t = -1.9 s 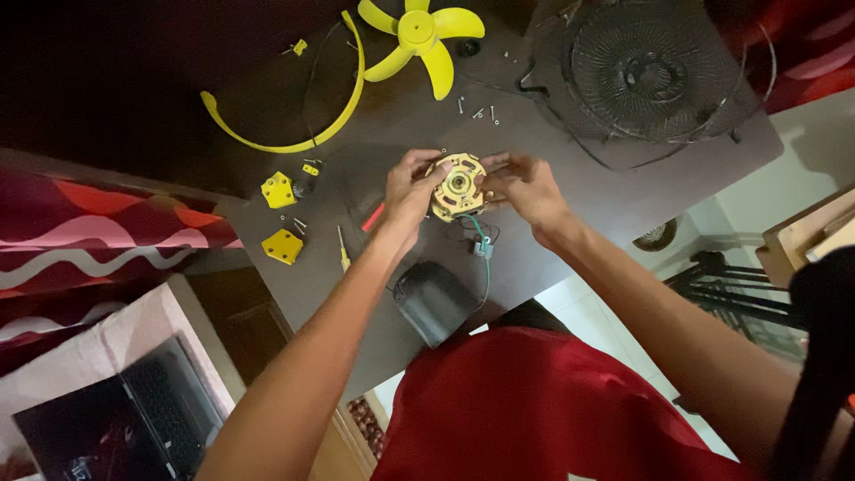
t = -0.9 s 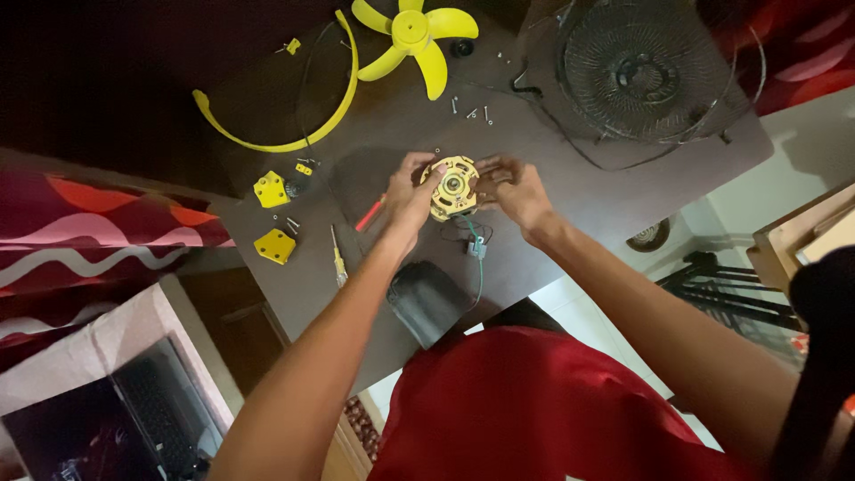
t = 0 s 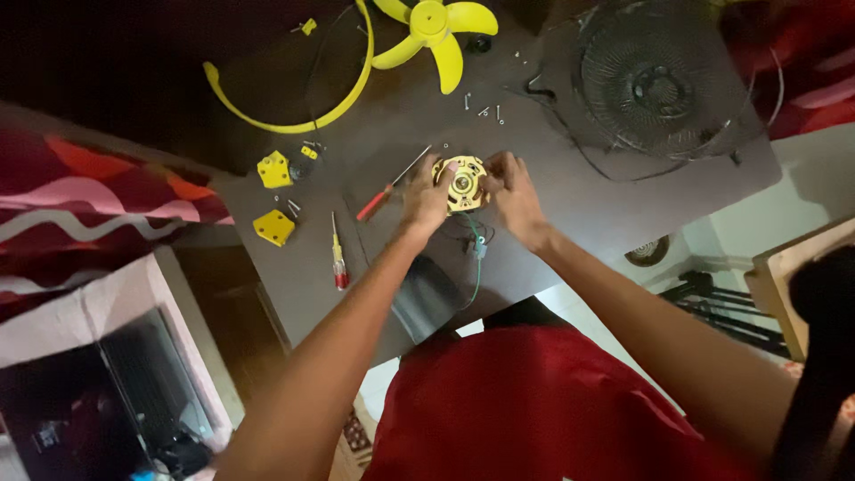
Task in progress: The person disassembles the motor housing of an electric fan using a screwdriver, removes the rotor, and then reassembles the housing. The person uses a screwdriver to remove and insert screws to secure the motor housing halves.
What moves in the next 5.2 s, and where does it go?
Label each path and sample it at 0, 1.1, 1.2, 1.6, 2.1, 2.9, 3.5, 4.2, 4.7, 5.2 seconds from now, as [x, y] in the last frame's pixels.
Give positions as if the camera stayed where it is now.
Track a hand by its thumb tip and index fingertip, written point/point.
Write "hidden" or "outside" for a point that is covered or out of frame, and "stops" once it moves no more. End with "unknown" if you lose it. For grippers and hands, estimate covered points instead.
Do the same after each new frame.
left hand: [456, 164]/[439, 150] [459, 179]/[451, 176] [460, 177]/[447, 174] [457, 185]/[440, 177] [452, 187]/[438, 202] [468, 202]/[442, 186] [467, 194]/[443, 184] [456, 181]/[442, 176] [459, 190]/[443, 177] [461, 187]/[441, 182]
right hand: [486, 179]/[490, 171] [489, 179]/[481, 165] [491, 178]/[478, 167] [483, 193]/[473, 169] [485, 196]/[477, 174] [469, 228]/[481, 159] [464, 226]/[466, 155] [455, 219]/[479, 162] stops

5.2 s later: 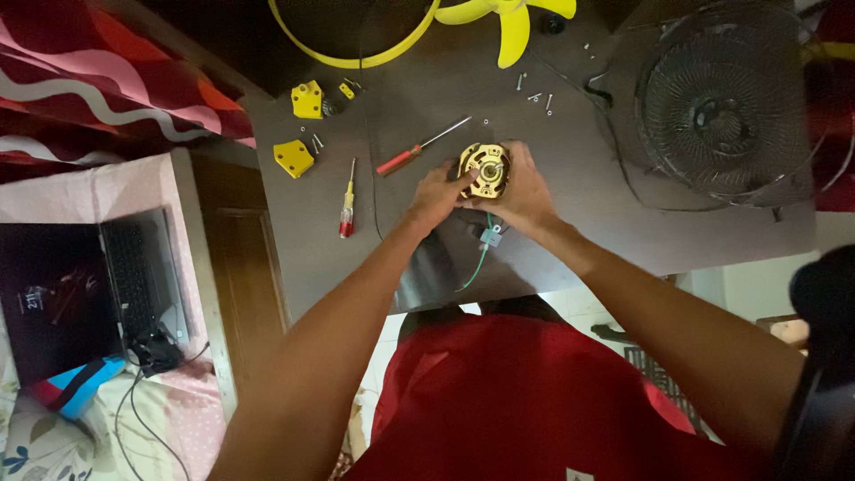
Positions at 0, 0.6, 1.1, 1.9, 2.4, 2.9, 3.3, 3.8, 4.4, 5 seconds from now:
brass-colored fan motor housing with wires: [484, 171] [482, 169] [484, 171] [482, 194] [482, 194] [482, 194] [482, 194] [482, 189] stops
silver screw: hidden hidden hidden [432, 200] [432, 200] [432, 200] [432, 200] [432, 200] [432, 175] [432, 148]
left hand: [478, 169]/[459, 160] [472, 167]/[462, 164] [460, 174]/[448, 179] unknown
right hand: [463, 207]/[498, 147] [462, 206]/[495, 148] [492, 211]/[519, 145] unknown

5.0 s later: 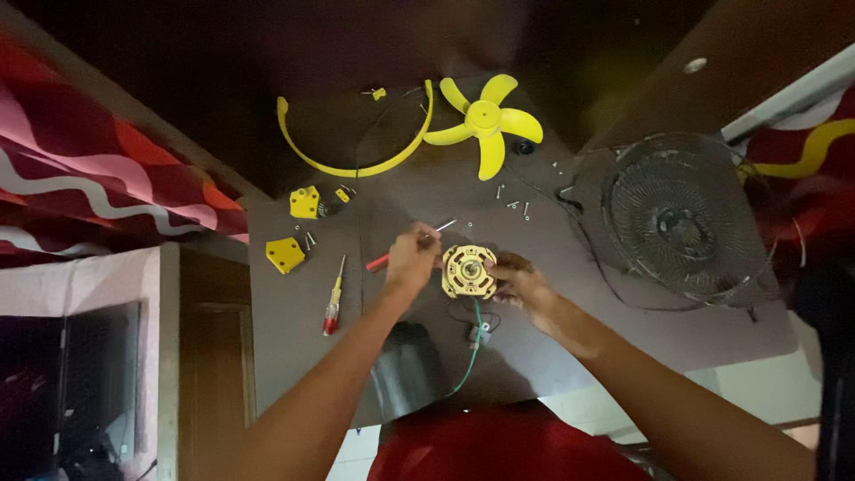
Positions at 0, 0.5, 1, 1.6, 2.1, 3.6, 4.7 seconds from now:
red-handled screwdriver: [387, 257] [387, 257] [387, 257] [387, 257] [387, 257] [387, 257] [437, 260]
silver screw: [426, 240] [446, 255] [448, 255] hidden hidden hidden hidden
left hand: [437, 245]/[438, 241] [442, 249]/[447, 250] [445, 252]/[446, 254] [454, 249]/[448, 249] [461, 245]/[454, 242] [466, 248]/[465, 244] [438, 276]/[432, 269]
right hand: [487, 263]/[486, 262] [490, 262]/[494, 263] [489, 264]/[496, 261] [490, 268]/[490, 260] [488, 269]/[494, 268] [489, 285]/[494, 280] [476, 282]/[483, 259]

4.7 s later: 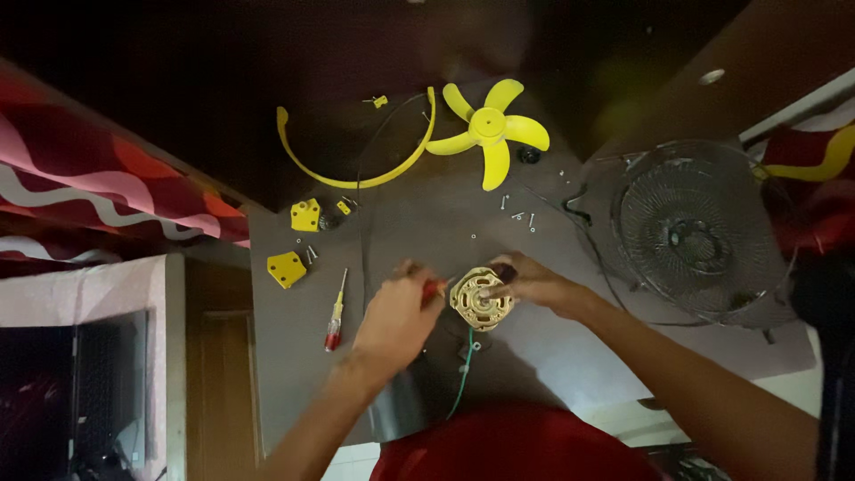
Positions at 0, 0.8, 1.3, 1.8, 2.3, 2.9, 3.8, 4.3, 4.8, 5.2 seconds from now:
brass-colored fan motor housing with wires: [482, 298] [492, 311] [490, 312] [489, 314] [491, 311] [497, 307] stops
left hand: [440, 295]/[435, 287] [470, 294]/[466, 292] [476, 300]/[474, 288] [478, 299]/[473, 292] [487, 321]/[482, 298] [478, 310]/[481, 306] [479, 323]/[482, 310] [475, 320]/[477, 303] [480, 329]/[479, 308] [479, 327]/[477, 306]
right hand: [481, 297]/[488, 272] [484, 309]/[490, 290] [487, 309]/[486, 294] [486, 311]/[485, 288] [494, 307]/[483, 282] [482, 244]/[484, 231] [496, 275]/[495, 277] [489, 275]/[485, 277] stops

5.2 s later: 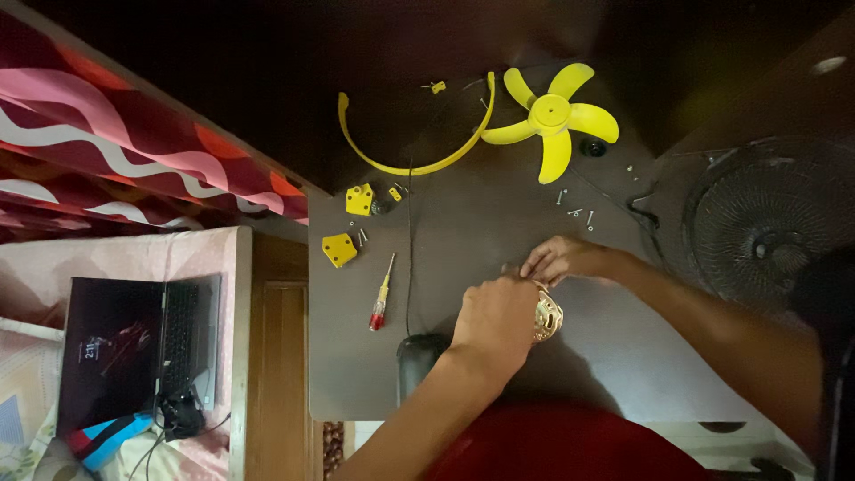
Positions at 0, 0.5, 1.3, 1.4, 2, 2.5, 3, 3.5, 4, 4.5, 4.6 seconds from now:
left hand: [516, 331]/[516, 309] [511, 318]/[517, 305] [529, 297]/[536, 272] [528, 298]/[542, 273] [522, 295]/[532, 267] [520, 310]/[527, 283] [527, 304]/[524, 301] [516, 302]/[515, 299] [528, 294]/[519, 289] [524, 289]/[526, 270] [521, 291]/[532, 266]
right hand: [536, 279]/[525, 277] [535, 281]/[522, 276] [536, 280]/[529, 275] [537, 279]/[531, 277] [538, 284]/[531, 283] [539, 286]/[527, 280] [539, 289]/[526, 283] [542, 288]/[530, 278] [545, 289]/[527, 274] stops

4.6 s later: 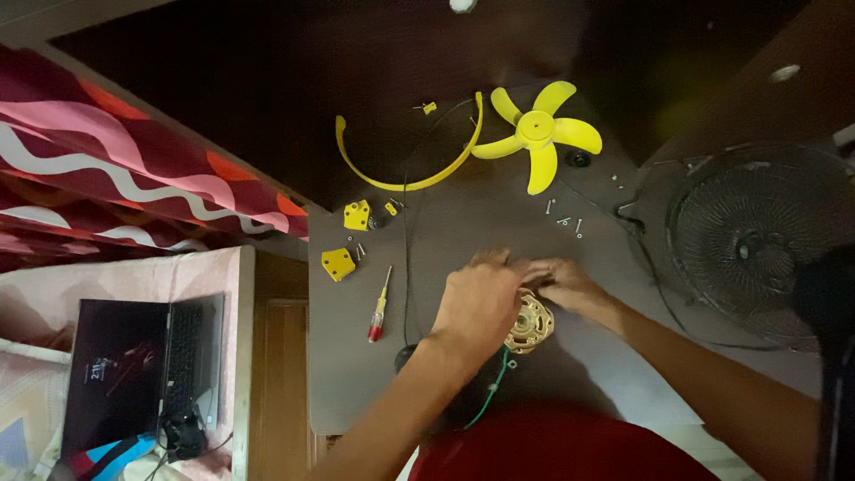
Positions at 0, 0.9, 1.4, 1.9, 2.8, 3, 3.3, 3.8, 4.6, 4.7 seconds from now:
left hand: [511, 294]/[520, 269] [511, 302]/[500, 307] [508, 320]/[500, 288] [505, 337]/[502, 331] [528, 316]/[502, 298] [507, 337]/[504, 294] [498, 340]/[495, 292] [515, 331]/[504, 297] [519, 307]/[495, 313] [520, 311]/[495, 308]
right hand: [544, 296]/[518, 276] [539, 304]/[518, 288] [536, 304]/[518, 290] [530, 308]/[515, 294] stops

